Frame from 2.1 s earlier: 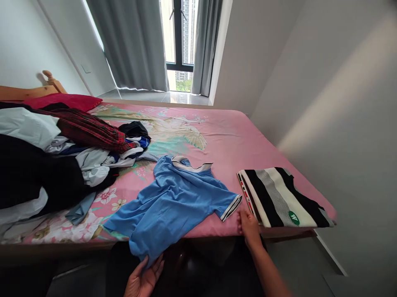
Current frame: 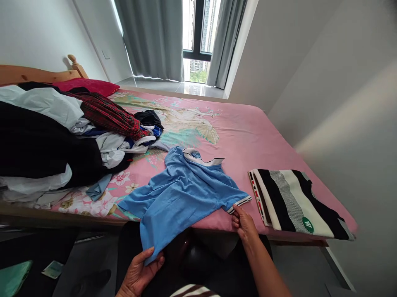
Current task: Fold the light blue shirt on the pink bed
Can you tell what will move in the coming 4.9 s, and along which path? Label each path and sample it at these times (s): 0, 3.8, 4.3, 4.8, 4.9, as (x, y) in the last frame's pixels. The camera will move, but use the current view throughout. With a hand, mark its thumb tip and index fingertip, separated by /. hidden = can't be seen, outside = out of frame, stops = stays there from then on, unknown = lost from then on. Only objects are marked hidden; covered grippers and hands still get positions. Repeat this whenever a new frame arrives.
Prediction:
light blue polo shirt: (180, 196) (188, 186) (177, 190) (171, 182) (174, 184)
right hand: (233, 203)/(237, 209) (165, 151)/(166, 152) (160, 141)/(161, 140) (188, 158)/(189, 154) (216, 165)/(219, 162)

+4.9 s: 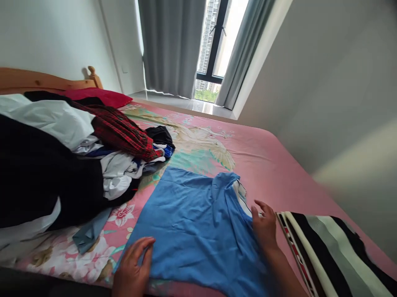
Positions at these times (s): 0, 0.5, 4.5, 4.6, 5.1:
light blue polo shirt: (195, 231) (205, 230) (275, 222) stops
folded clothes stack with black and white striped top: (335, 256) (335, 256) (372, 256) (375, 254) (356, 249)
left hand: (151, 247)/(153, 241) (183, 234)/(179, 216) (343, 232)/(329, 231) (331, 217)/(327, 224) (334, 258)/(330, 254)
right hand: (251, 208)/(252, 202) (268, 218)/(266, 217) outside outside (329, 245)/(330, 231)

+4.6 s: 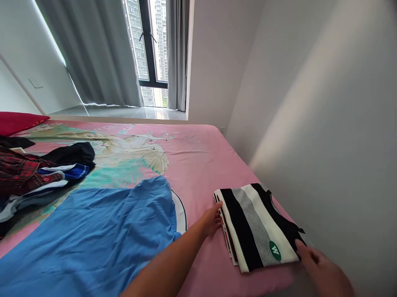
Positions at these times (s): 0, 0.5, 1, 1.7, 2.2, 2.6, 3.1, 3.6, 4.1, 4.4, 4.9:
light blue polo shirt: (102, 238) (102, 238) outside (61, 295) (77, 279) (97, 266) (82, 272) (89, 270) (90, 258) (88, 260) (83, 264)
folded clothes stack with black and white striped top: (259, 225) (249, 226) stops
left hand: (223, 203)/(225, 211) (193, 254)/(197, 249) outside outside/(34, 293) outside/(1, 295) outside/(3, 294) outside outside outside outside (39, 288)/(52, 270)
right hand: (290, 242)/(292, 252) (222, 232)/(228, 216) (162, 265)/(168, 270) (178, 263)/(179, 270) (180, 243)/(184, 247) (188, 236)/(197, 230) (190, 209)/(193, 211) (137, 217)/(138, 208) (161, 188)/(165, 184) (151, 202)/(152, 201) (159, 215)/(159, 207)

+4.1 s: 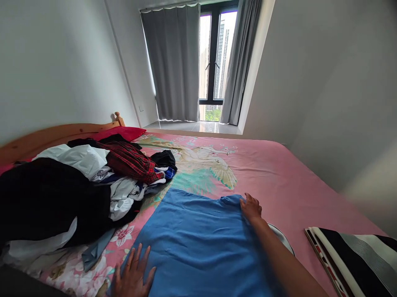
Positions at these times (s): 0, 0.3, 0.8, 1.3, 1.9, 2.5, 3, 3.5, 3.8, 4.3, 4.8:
light blue polo shirt: (202, 246) (204, 247) (202, 249) (212, 236) (208, 240) (203, 242) (202, 244) (209, 244) (213, 247) (218, 241) (223, 229)
left hand: (151, 267)/(149, 248) (151, 267)/(149, 248) (174, 254)/(177, 243) (237, 216)/(237, 215) (240, 233)/(238, 236) (223, 222)/(223, 220) (218, 215)/(212, 207) (227, 237)/(240, 225) (233, 241)/(239, 226) (230, 213)/(232, 215) (240, 181)/(242, 180)
right hand: (242, 200)/(244, 196) (239, 211)/(237, 211) (247, 228)/(245, 219) (248, 226)/(246, 216) (248, 226)/(247, 214) (248, 227)/(246, 215) (247, 227)/(246, 216) (248, 226)/(247, 215) (249, 224)/(248, 213) (293, 231)/(286, 225) (293, 233)/(287, 225)

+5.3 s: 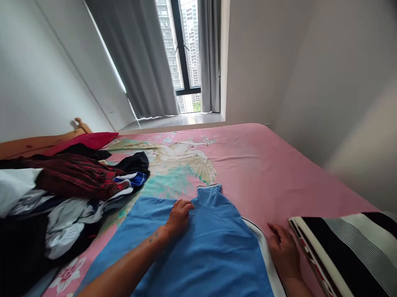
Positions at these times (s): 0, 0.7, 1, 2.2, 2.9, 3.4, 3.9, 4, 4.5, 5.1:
light blue polo shirt: (183, 252) (184, 243) (184, 245) (183, 250) (174, 261) (180, 275) (186, 285) (186, 288) outside outside
left hand: (186, 209)/(195, 207) (145, 195)/(146, 195) (195, 195)/(190, 197) (250, 242)/(259, 237) (253, 255)/(258, 240) (270, 248)/(279, 253) (268, 277)/(285, 290) (267, 278)/(277, 287) (263, 291)/(267, 285) (270, 283)/(275, 288)
right hand: (273, 234)/(269, 225) (269, 234)/(267, 227) (270, 234)/(266, 226) (277, 228)/(269, 219) outside/(264, 284) outside outside outside outside outside

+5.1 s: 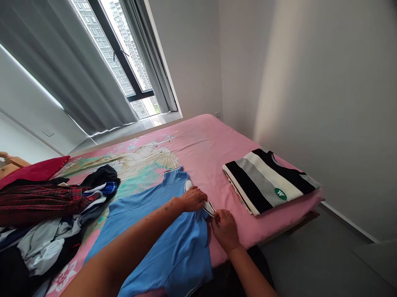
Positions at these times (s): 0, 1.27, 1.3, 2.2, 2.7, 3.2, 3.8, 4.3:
light blue polo shirt: (161, 235) (155, 239) (154, 240) (149, 245) (145, 249) (142, 253) (145, 254) (154, 246)
left hand: (202, 202)/(206, 204) (203, 200)/(210, 200) (204, 201)/(212, 199) outside outside outside outside outside
right hand: (216, 217)/(215, 216) (209, 215)/(206, 211) (208, 214)/(206, 212) (203, 247)/(208, 249) (206, 251)/(214, 263) (201, 251)/(205, 243) (180, 272)/(183, 256) outside

